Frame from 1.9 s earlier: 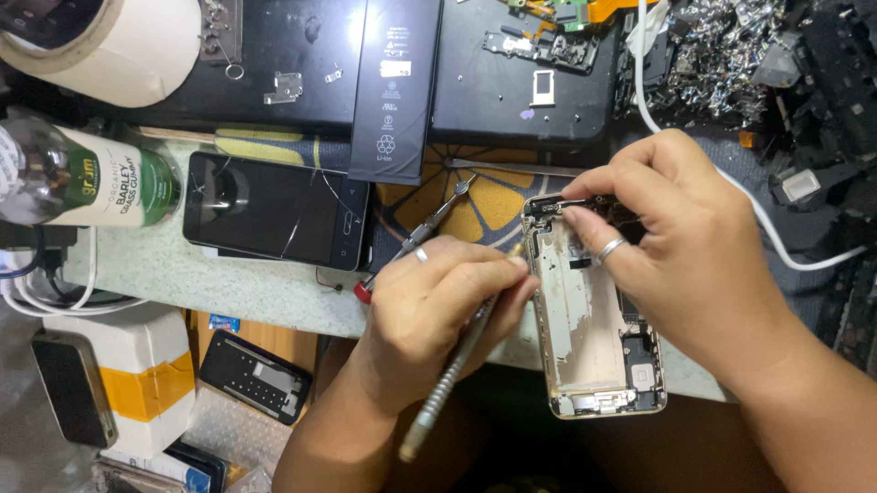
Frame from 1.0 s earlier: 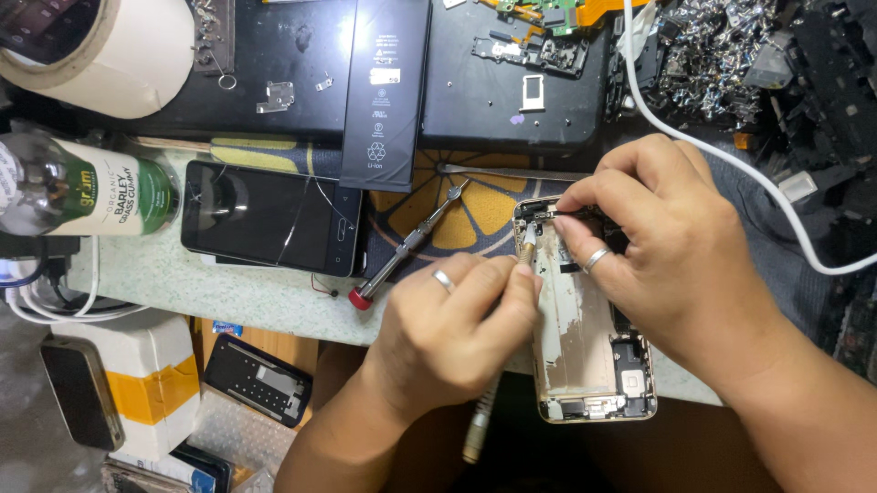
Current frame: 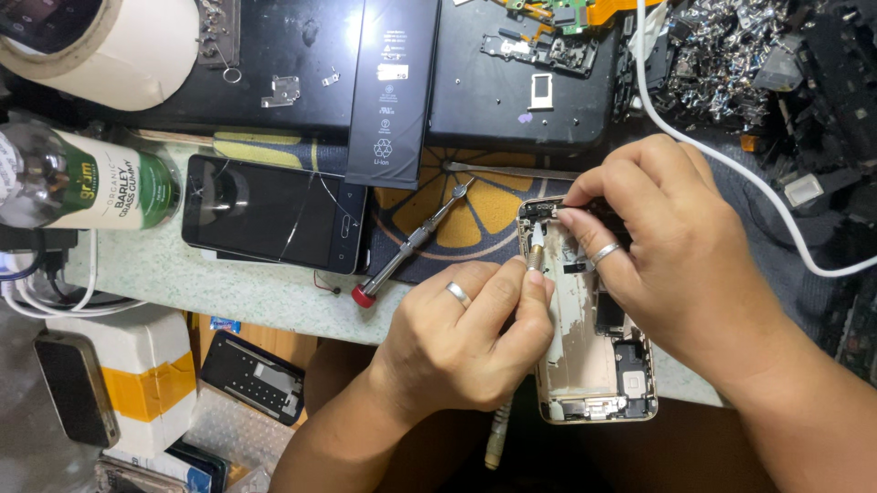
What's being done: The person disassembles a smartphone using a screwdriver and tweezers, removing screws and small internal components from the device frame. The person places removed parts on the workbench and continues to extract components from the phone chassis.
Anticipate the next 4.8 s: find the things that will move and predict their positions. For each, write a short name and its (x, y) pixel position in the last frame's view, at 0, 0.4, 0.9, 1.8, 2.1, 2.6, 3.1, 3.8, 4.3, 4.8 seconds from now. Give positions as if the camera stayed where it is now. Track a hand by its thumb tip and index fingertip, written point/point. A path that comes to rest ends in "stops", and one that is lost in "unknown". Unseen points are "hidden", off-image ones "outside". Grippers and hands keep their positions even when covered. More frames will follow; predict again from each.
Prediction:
silver craft knife: (517, 344) (514, 342) (521, 341) (508, 349) (513, 348) (492, 357) (479, 320) (505, 294) (512, 290) (512, 290)
left hand: (538, 296)/(533, 285) (535, 302)/(534, 271) (542, 283)/(533, 294) (531, 302)/(530, 288) (534, 299)/(529, 290) (516, 303)/(518, 287) (485, 294)/(496, 252) (491, 310)/(502, 254) (408, 265)/(410, 222) (420, 279)/(423, 250)
right hand: (570, 222)/(583, 203) (569, 225)/(582, 203) (571, 225)/(585, 206) (569, 227)/(582, 208) stops

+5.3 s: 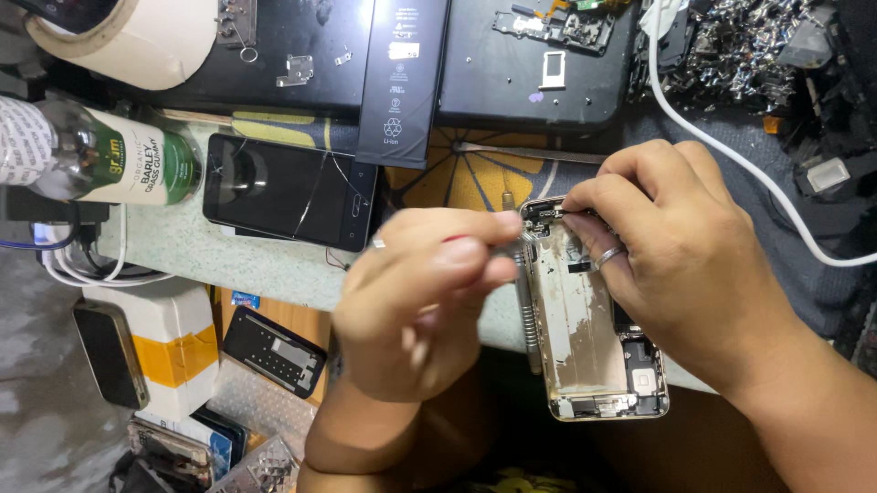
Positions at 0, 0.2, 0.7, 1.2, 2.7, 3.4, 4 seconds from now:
red-capped precision screwdriver: (489, 249) (514, 229) (523, 224) (517, 228) (531, 222) (526, 229) (529, 232)
left hand: (515, 252)/(466, 234) (544, 238)/(507, 222) (551, 232)/(527, 210) (539, 230)/(535, 213) (537, 230)/(544, 208) (544, 234)/(536, 224) (548, 238)/(542, 224)

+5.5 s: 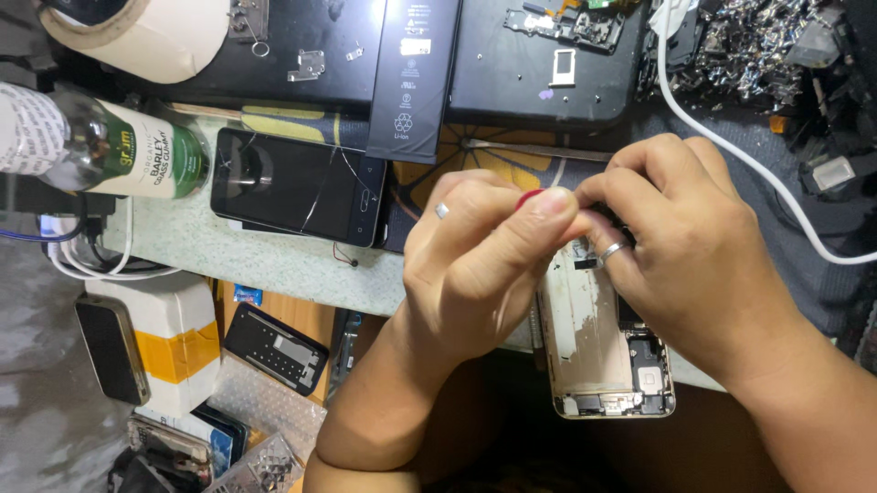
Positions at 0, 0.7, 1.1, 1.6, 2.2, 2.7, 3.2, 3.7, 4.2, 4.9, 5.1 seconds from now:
red-capped precision screwdriver: (541, 210) (535, 204) (544, 207) (546, 207) (545, 209) (527, 200) (489, 211) (487, 214) (490, 223) (472, 215) (491, 206)
left hand: (583, 220)/(556, 195) (571, 214)/(551, 197) (566, 222)/(557, 199) (568, 207)/(559, 197) (556, 209)/(555, 201) (551, 207)/(509, 193) (531, 222)/(456, 187) (527, 228)/(431, 197) (533, 232)/(435, 202) (508, 213)/(447, 195) (519, 207)/(477, 185)
right hand: (588, 224)/(590, 198) (587, 224)/(589, 198) (587, 218)/(588, 195) (584, 218)/(589, 195) (586, 221)/(591, 196) (582, 219)/(586, 196) (577, 230)/(585, 197) (570, 231)/(580, 208) (573, 230)/(581, 205) stops

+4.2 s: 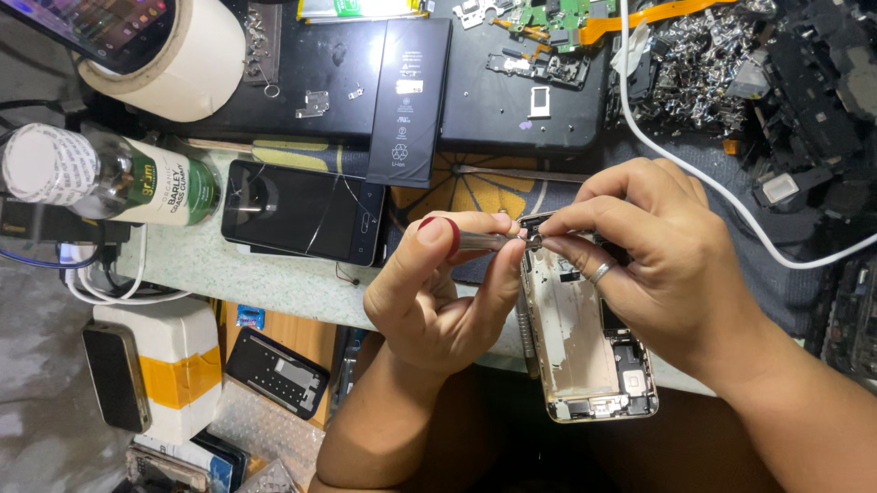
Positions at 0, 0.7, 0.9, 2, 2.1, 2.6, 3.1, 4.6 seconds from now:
red-capped precision screwdriver: (478, 240) (463, 233) (479, 226) (529, 219) (534, 216) (524, 213) (517, 207) (483, 216)
left hand: (517, 249)/(431, 220) (495, 233)/(441, 216) (504, 228)/(466, 207) (535, 230)/(532, 208) (533, 220)/(526, 199) (539, 219)/(519, 198) (528, 214)/(511, 191) (516, 233)/(435, 195)

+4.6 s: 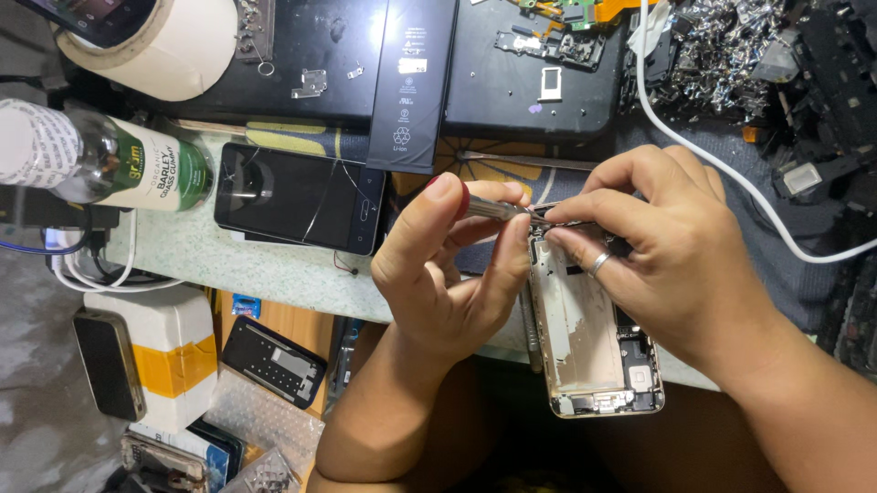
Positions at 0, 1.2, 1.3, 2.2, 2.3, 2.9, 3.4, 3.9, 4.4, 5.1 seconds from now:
red-capped precision screwdriver: (489, 208) (472, 207) (474, 208) (449, 189) (458, 188) (480, 209) (482, 207) (482, 212) (469, 219) (469, 219)
left hand: (522, 225)/(439, 185) (514, 222)/(412, 185) (514, 221)/(417, 183) (480, 203)/(412, 129) (476, 209)/(426, 137) (499, 221)/(493, 196) (503, 222)/(504, 198) (522, 225)/(516, 208) (525, 244)/(519, 232) (528, 244)/(522, 247)
right hand: (558, 246)/(564, 219) (558, 244)/(569, 226) (557, 246)/(568, 224) (570, 246)/(571, 213) (570, 245)/(571, 217) (582, 222)/(554, 197) (580, 218)/(555, 196) (586, 217)/(552, 197) (590, 245)/(573, 220) (588, 240)/(573, 217)

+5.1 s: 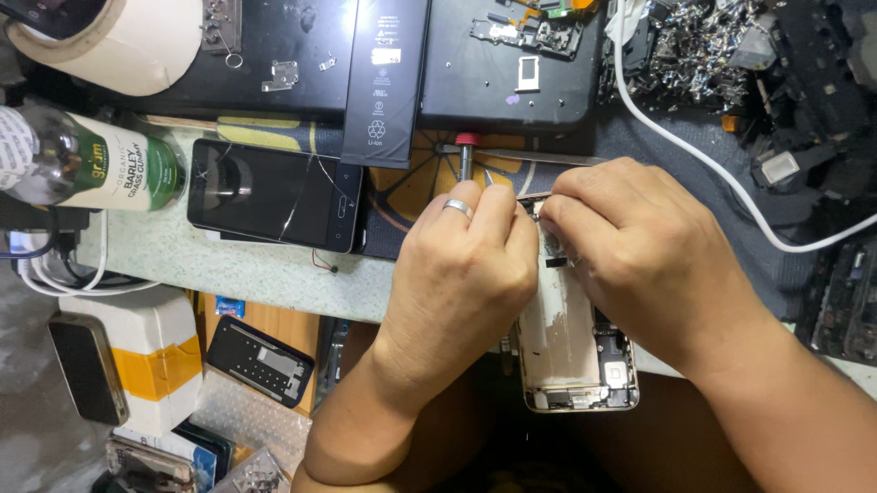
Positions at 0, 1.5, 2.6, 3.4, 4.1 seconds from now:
silver craft knife: (501, 274) (501, 274) (501, 274) (501, 274) (517, 317)
open gold smartphone chassis: (574, 301) (585, 312) stops
left hand: (511, 240)/(504, 243) (461, 221)/(450, 211) (400, 203)/(403, 185) (498, 315)/(516, 277) (508, 332)/(513, 295)
right hand: (571, 233)/(556, 211) (581, 245)/(576, 220) (633, 176)/(608, 166) (587, 229)/(590, 204) (576, 242)/(583, 223)

